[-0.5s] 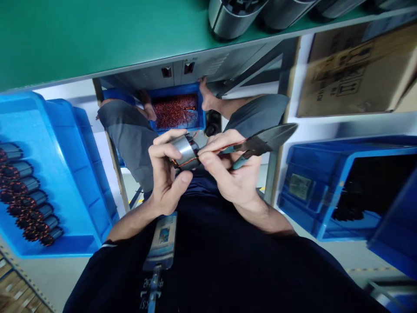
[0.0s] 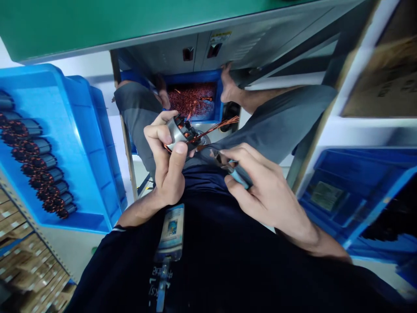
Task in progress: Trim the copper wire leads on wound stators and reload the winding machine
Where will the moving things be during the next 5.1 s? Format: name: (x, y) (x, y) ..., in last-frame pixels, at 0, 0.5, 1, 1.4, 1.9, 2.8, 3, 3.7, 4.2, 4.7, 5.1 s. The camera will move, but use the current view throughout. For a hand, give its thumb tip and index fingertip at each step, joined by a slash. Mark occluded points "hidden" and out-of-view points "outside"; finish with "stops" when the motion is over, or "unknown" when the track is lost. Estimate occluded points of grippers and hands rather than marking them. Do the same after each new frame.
blue-handled wire cutters: (233, 170) (225, 169) (217, 150) (193, 114) (203, 108) (275, 116) (264, 103) (233, 159) (231, 150) (236, 155) (230, 155)
copper-wound stator: (182, 134) (187, 141) (182, 135) (181, 109) (190, 123) (192, 139) (190, 139) (194, 143) (196, 148) (205, 156) (206, 154)
left hand: (195, 147)/(183, 137) (201, 159)/(193, 148) (191, 145)/(179, 142) (182, 102)/(178, 107) (199, 132)/(197, 115) (202, 149)/(197, 116) (195, 147)/(195, 117) (201, 154)/(201, 119) (212, 164)/(206, 126) (226, 185)/(210, 136) (198, 131)/(197, 143)
right hand: (226, 176)/(211, 158) (223, 176)/(199, 153) (200, 154)/(198, 150) (187, 108)/(188, 120) (194, 122)/(198, 127) (226, 128)/(209, 124) (249, 123)/(231, 118) (222, 160)/(205, 137) (221, 150)/(210, 124) (223, 156)/(213, 129) (221, 154)/(207, 130)

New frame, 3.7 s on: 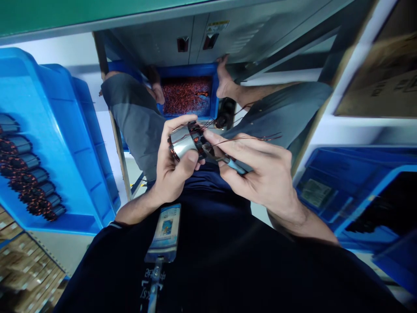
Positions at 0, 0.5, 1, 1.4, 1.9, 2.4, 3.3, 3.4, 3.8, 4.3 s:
blue-handled wire cutters: (229, 162) (228, 151) (233, 157) (226, 156) (212, 132) (214, 137) (213, 146) (209, 142) (203, 127) (200, 137)
copper-wound stator: (188, 142) (189, 146) (198, 155) (199, 153) (190, 135) (178, 131) (181, 137) (178, 135) (147, 141) outside
left hand: (195, 157)/(196, 118) (207, 169)/(201, 126) (222, 190)/(206, 137) (192, 131)/(192, 144) (187, 112)/(183, 125) (174, 118)/(172, 119) (185, 131)/(182, 128) (181, 126)/(176, 127) (159, 150)/(147, 131) (10, 114)/outside
right hand: (218, 162)/(200, 138) (216, 151)/(205, 123) (219, 157)/(208, 129) (217, 155)/(202, 130) (202, 134)/(188, 119) (210, 141)/(193, 115) (205, 148)/(188, 128) (200, 144)/(184, 128) (198, 134)/(190, 120) (193, 143)/(190, 138)

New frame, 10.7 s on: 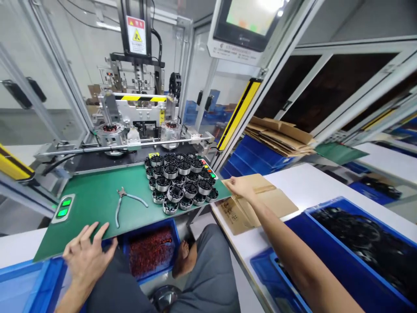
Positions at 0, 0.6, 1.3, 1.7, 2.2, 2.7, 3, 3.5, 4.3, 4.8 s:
left hand: (113, 233)/(105, 224) (121, 218)/(117, 215) (131, 228)/(135, 219) (136, 226)/(137, 211) (131, 226)/(135, 216) stops
right hand: (225, 178)/(232, 184) (226, 185)/(230, 190) stops

